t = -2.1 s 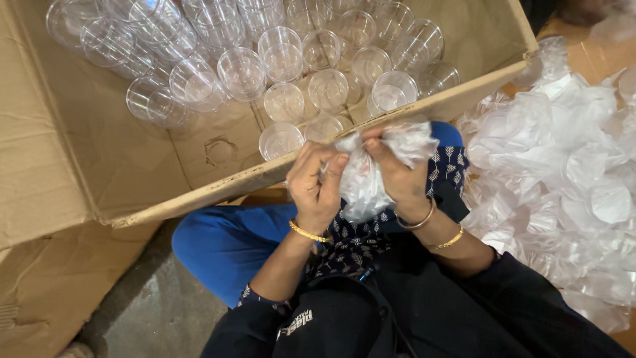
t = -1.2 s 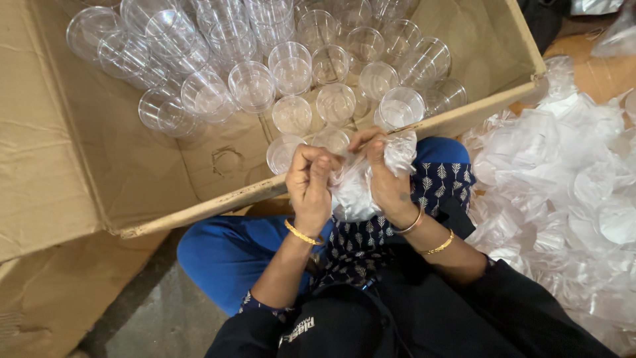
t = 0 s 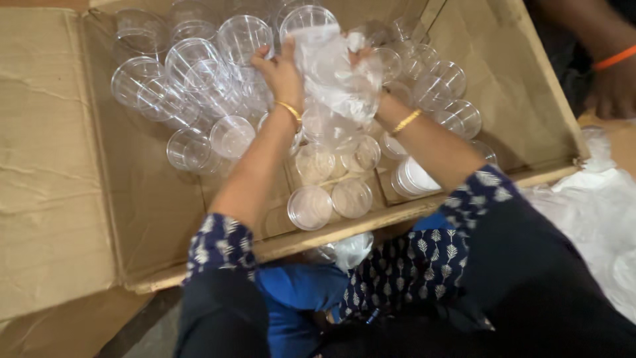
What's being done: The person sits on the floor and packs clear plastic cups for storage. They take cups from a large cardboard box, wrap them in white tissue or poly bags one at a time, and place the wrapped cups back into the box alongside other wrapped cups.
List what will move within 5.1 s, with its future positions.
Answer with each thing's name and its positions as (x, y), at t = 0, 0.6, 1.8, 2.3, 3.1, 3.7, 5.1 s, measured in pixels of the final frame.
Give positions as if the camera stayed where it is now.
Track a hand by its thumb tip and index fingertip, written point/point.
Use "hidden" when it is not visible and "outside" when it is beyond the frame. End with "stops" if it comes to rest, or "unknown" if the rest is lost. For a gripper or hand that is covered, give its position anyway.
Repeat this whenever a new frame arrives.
bunch of thin poly bags: (358, 45) (445, 148) (478, 119) (469, 145) (413, 175) (438, 180) (438, 136)
thin clear poly bag: (333, 80) (372, 211) hidden hidden hidden hidden hidden
clear plastic cup: (309, 38) (367, 214) hidden hidden hidden hidden hidden
clear plastic cup: (310, 208) (310, 208) (310, 208) (310, 208) (310, 208) (310, 208) (234, 216)
clear plastic cup: (351, 198) (351, 198) (351, 198) (354, 202) (312, 209) (312, 209) hidden
clear plastic cup: (360, 153) (360, 153) (360, 153) (360, 153) (361, 174) stops
left hand: (291, 30)/(270, 32) (363, 205)/(392, 172) (333, 178)/(347, 153) (341, 229)/(373, 197) (313, 187)/(322, 151) (295, 179)/(292, 170) (243, 230)/(243, 189)
right hand: (335, 48)/(340, 38) (414, 144)/(414, 142) (412, 156)/(418, 135) (403, 190)/(401, 145) (358, 182)/(356, 185) (415, 199)/(404, 161) (415, 167)/(402, 127)

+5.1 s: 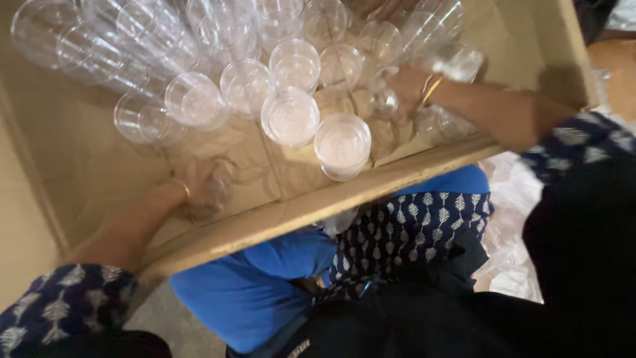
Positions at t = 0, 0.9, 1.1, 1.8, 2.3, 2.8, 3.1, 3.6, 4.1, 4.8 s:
bunch of thin poly bags: (427, 85) (381, 77) (418, 87) (448, 147) (425, 164) (485, 178) (482, 182) (449, 186) (450, 189) (403, 128)
thin clear poly bag: hidden hidden (370, 156) (431, 247) (432, 252) (424, 236) (417, 238) (417, 250) (389, 255) (346, 118)
clear plastic cup: (343, 142) (343, 142) (343, 142) (343, 142) (343, 142) (343, 142) (343, 142) (343, 142) (343, 142) (333, 114)
left hand: (224, 199)/(219, 154) (311, 94)/(281, 39) (375, 172)/(360, 110) (376, 228)/(351, 197) (383, 208)/(388, 174) (365, 196)/(358, 205) (370, 195)/(358, 204) (396, 233)/(391, 220) (323, 240)/(319, 223) (319, 124)/(309, 121)
right hand: (402, 120)/(388, 75) (350, 118)/(378, 77) (395, 111)/(391, 76) (427, 149)/(417, 118) (384, 205)/(385, 174) (415, 184)/(439, 183) (402, 196)/(435, 171) (414, 186)/(409, 177) (419, 218)/(426, 206) (353, 105)/(348, 109)

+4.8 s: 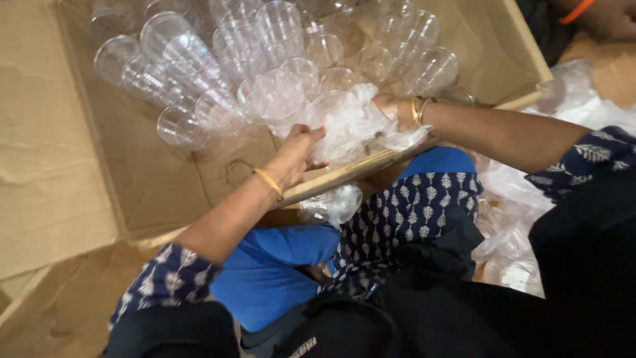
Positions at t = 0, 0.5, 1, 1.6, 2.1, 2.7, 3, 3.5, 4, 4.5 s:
bunch of thin poly bags: (402, 131) (381, 135) (582, 155) (470, 139) (463, 141) (444, 143) (427, 140) (420, 118) (381, 74) outside
thin clear poly bag: (348, 124) (373, 223) hidden hidden hidden hidden hidden hidden hidden hidden
thin clear poly bag: hidden hidden hidden (423, 176) (398, 178) (385, 183) (367, 194) (346, 186) (301, 99) (358, 97)
clear plastic cup: (333, 117) (377, 241) hidden hidden hidden hidden hidden hidden hidden hidden
left hand: (322, 128)/(315, 127) (348, 221)/(353, 202) (403, 204)/(411, 186) (412, 179)/(408, 145) (373, 154)/(372, 164) (358, 167)/(360, 169) (336, 155)/(342, 165) (280, 185)/(279, 166) (272, 106)/(268, 98) (262, 102)/(257, 97)
right hand: (355, 113)/(352, 118) (377, 148)/(366, 141) (583, 174)/(590, 159) (434, 159)/(442, 124) (421, 146)/(417, 133) (417, 137)/(403, 137) (408, 143)/(393, 146) (385, 147)/(397, 153) (320, 71)/(328, 73) (355, 27)/(354, 33)

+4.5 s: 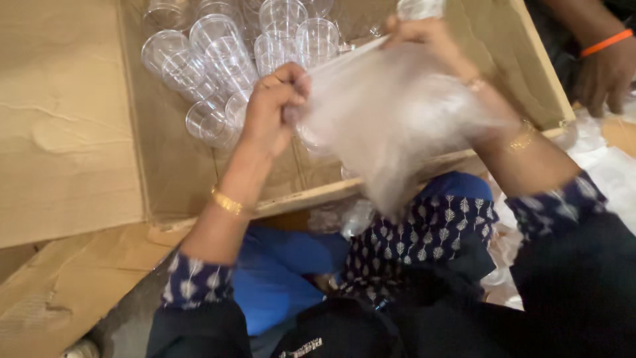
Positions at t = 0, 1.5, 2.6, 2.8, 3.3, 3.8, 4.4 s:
bunch of thin poly bags: (421, 10) (448, 99) (513, 234) (495, 238) (534, 227) (575, 210) (487, 176)
thin clear poly bag: (388, 114) (369, 153) (463, 269) (455, 275) (497, 259) (549, 298) outside
clear plastic cup: hidden (365, 114) (435, 222) (431, 233) (486, 261) (542, 299) outside
left hand: (297, 107)/(295, 101) (333, 111)/(329, 93) (397, 221)/(419, 184) (386, 219)/(413, 193) (443, 287)/(474, 259) (463, 234)/(471, 195) (416, 190)/(412, 176)
right hand: (391, 51)/(389, 57) (410, 114)/(404, 92) (460, 230)/(470, 222) (453, 234)/(462, 230) (512, 229)/(511, 217) (628, 195)/(580, 178) (459, 171)/(437, 149)

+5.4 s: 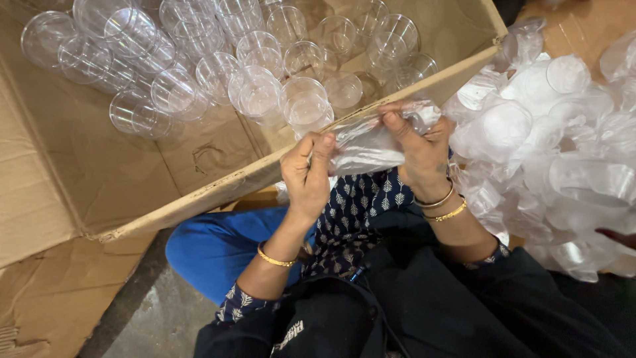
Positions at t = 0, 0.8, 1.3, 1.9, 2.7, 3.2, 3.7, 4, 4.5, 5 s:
bunch of thin poly bags: (422, 114) (416, 112) (393, 125) (436, 117) (388, 71) (352, 38) (423, 105) (414, 133) (515, 131) (446, 160)
thin clear poly bag: (366, 146) (368, 149) (354, 172) (353, 201) (284, 109) (321, 106) (357, 150) (356, 188) (467, 138) hidden
clear plastic cup: (255, 92) (255, 92) (255, 92) (255, 92) (271, 104) (305, 100) (350, 124) (353, 185) (469, 139) hidden
left hand: (328, 136)/(336, 145) (354, 146)/(353, 148) (323, 154)/(323, 155) (261, 199)/(262, 173) (259, 98)/(242, 98) (281, 94)/(277, 72) (317, 123)/(328, 84) (335, 153)/(368, 137) (397, 193)/(410, 160) (414, 171)/(410, 124)
right hand: (386, 118)/(389, 109) (388, 115)/(386, 119) (387, 118)/(380, 140) (403, 128)/(398, 128) (280, 77)/(292, 84) (329, 49)/(311, 47) (403, 100)/(392, 89) (398, 134)/(396, 133) (500, 131)/(500, 127) (483, 113)/(441, 96)

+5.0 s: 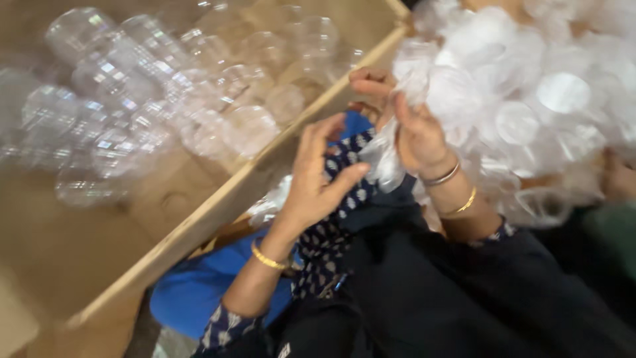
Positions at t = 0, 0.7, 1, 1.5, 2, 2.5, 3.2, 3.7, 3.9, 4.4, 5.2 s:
thin clear poly bag: hidden (319, 180) (304, 161) (313, 176) (316, 186) (348, 139) (330, 206) (269, 123) (278, 130) (271, 116) (342, 160)
clear plastic cup: (248, 131) (248, 131) (248, 131) (248, 131) (248, 131) (248, 131) (248, 131) (279, 137) (285, 144) (260, 124) (319, 136)
left hand: (360, 168)/(341, 124) (300, 152)/(303, 157) (281, 154)/(284, 157) (308, 169)/(301, 160) (282, 150)/(290, 151) (325, 162)/(317, 152) (273, 232)/(265, 219) (247, 134)/(247, 143) (258, 138)/(266, 147) (243, 119)/(232, 113) (289, 128)/(292, 120)
right hand: (403, 97)/(364, 89) (323, 137)/(332, 124) (320, 138)/(321, 125) (313, 140)/(319, 145) (318, 130)/(314, 143) (361, 75)/(362, 109) (375, 160)/(395, 148) (275, 103)/(278, 108) (281, 116)/(286, 125) (264, 92)/(260, 101) (335, 92)/(331, 100)

